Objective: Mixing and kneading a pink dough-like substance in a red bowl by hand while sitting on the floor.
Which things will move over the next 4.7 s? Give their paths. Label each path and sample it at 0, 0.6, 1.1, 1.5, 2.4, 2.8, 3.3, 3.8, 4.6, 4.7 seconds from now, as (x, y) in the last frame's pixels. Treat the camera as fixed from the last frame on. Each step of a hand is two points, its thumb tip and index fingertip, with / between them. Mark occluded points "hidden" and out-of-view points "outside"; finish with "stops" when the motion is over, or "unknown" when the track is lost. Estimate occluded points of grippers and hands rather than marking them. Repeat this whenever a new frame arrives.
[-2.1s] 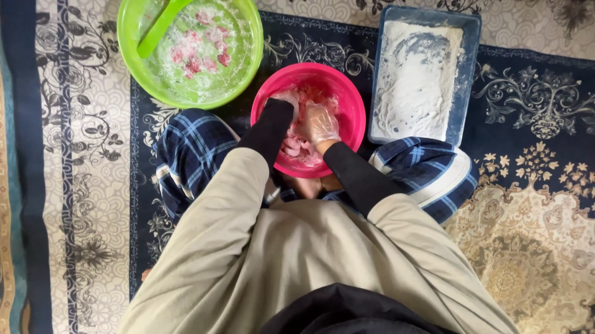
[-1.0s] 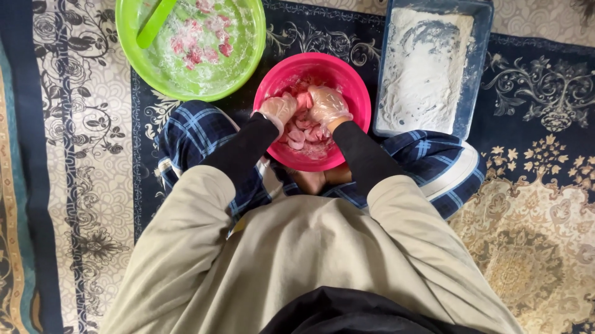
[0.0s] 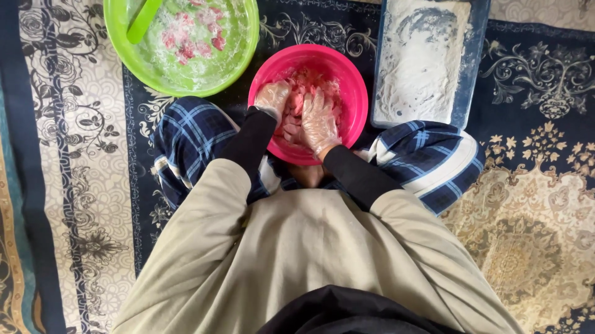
pink dough: (299, 104) (299, 104) (301, 107) (302, 102) (295, 104) (296, 101) (300, 107) (307, 105) (318, 103) (319, 103)
left hand: (285, 87)/(286, 92) (286, 119)/(285, 102) (285, 94)/(284, 103) (283, 91)/(283, 97) (303, 131)/(294, 112) (311, 129)/(302, 120) (309, 142)/(301, 140) (288, 99)/(297, 96) (311, 100)/(310, 89) (310, 99)/(310, 91)
right hand: (301, 129)/(310, 96) (302, 107)/(308, 99) (309, 110)/(307, 99) (301, 119)/(308, 94) (310, 101)/(305, 92) (316, 113)/(308, 101) (319, 148)/(305, 113) (298, 163)/(305, 126) (300, 156)/(302, 144) (306, 149)/(305, 146)

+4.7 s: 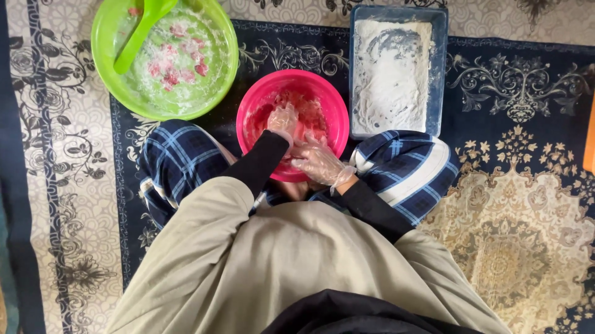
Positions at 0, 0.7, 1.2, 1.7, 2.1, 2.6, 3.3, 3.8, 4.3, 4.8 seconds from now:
pink dough: (303, 121) (298, 125) (298, 126) (295, 124) (296, 125) (298, 125) (297, 126) (292, 134) (286, 130) (278, 126)
left hand: (294, 117)/(293, 109) (291, 124)/(289, 121) (282, 134)/(291, 122) (292, 128)/(290, 130) (290, 121)/(288, 120) (291, 109)/(282, 113) (280, 138)/(297, 111) (293, 126)/(257, 99) (267, 111)/(238, 83) (256, 105)/(248, 103)
right hand: (292, 164)/(291, 161) (305, 128)/(307, 117) (303, 146)/(303, 129) (310, 133)/(305, 121) (308, 137)/(307, 127) (298, 148)/(305, 137) (294, 149)/(293, 142) (314, 150)/(301, 135) (317, 150)/(300, 133) (287, 163)/(274, 113)

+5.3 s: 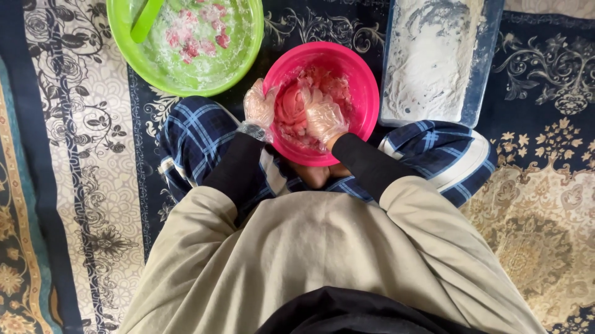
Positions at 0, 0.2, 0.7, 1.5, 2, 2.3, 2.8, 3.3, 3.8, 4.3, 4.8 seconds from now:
pink dough: (299, 105) (298, 103) (300, 103) (308, 106) (307, 104) (310, 103) (304, 107) (317, 101) (316, 99) (313, 98) (313, 105)
right hand: (310, 127)/(303, 88) (307, 124)/(307, 92) (312, 110)/(311, 93) (311, 124)/(302, 111) (322, 110)/(322, 91) (325, 102)/(328, 83) (303, 121)/(304, 78) (276, 116)/(268, 109) (286, 108)/(280, 107) (283, 112)/(289, 106) (298, 101)/(297, 92)

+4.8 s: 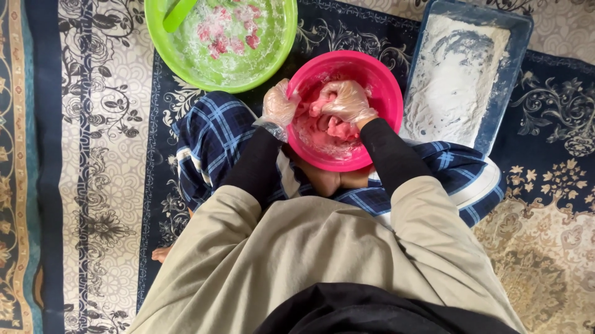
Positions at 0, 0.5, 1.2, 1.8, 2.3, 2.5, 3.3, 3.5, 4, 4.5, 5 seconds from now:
right hand: (320, 108)/(321, 100) (323, 114)/(320, 93) (342, 117)/(343, 114) (348, 150)/(348, 145) (329, 154)/(341, 142) (334, 137)/(340, 132) (311, 119)/(308, 115) (313, 112)/(311, 110) (321, 121)/(324, 117) (336, 138)/(339, 127) (352, 142)/(344, 138)

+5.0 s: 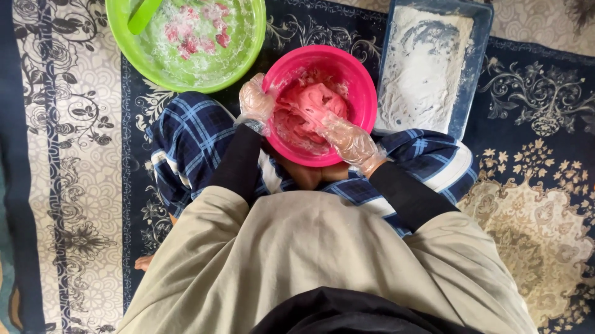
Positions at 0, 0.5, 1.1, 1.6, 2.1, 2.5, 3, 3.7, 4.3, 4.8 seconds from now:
pink dough: (313, 107) (315, 108) (312, 105) (313, 100) (307, 108) (308, 105) (314, 104) (313, 95) stops
right hand: (330, 134)/(321, 130) (326, 136)/(323, 139) (317, 121)/(313, 125) (304, 105)/(303, 110) (300, 102)/(306, 109) (303, 100)/(302, 98) (307, 142)/(322, 139) (295, 120)/(303, 122) (282, 113)/(299, 123) (292, 107)/(308, 122)

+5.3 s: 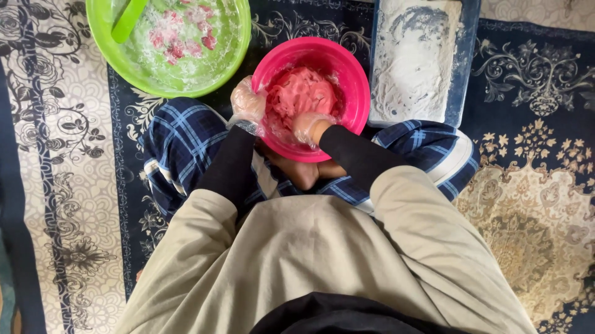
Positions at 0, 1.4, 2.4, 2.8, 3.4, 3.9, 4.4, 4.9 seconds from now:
left hand: (262, 90)/(263, 81) (264, 89)/(263, 82) (262, 91)/(268, 81) (267, 89)/(267, 81) (268, 92)/(264, 82) (266, 93)/(264, 85) (229, 127)/(247, 77) (270, 92)/(265, 89)
right hand: (300, 140)/(307, 136) (284, 115)/(285, 117) (270, 89)/(276, 91) (294, 106)/(296, 109) (294, 125)/(298, 128) (291, 133)/(295, 133) (277, 113)/(279, 116) (277, 102)/(276, 106)

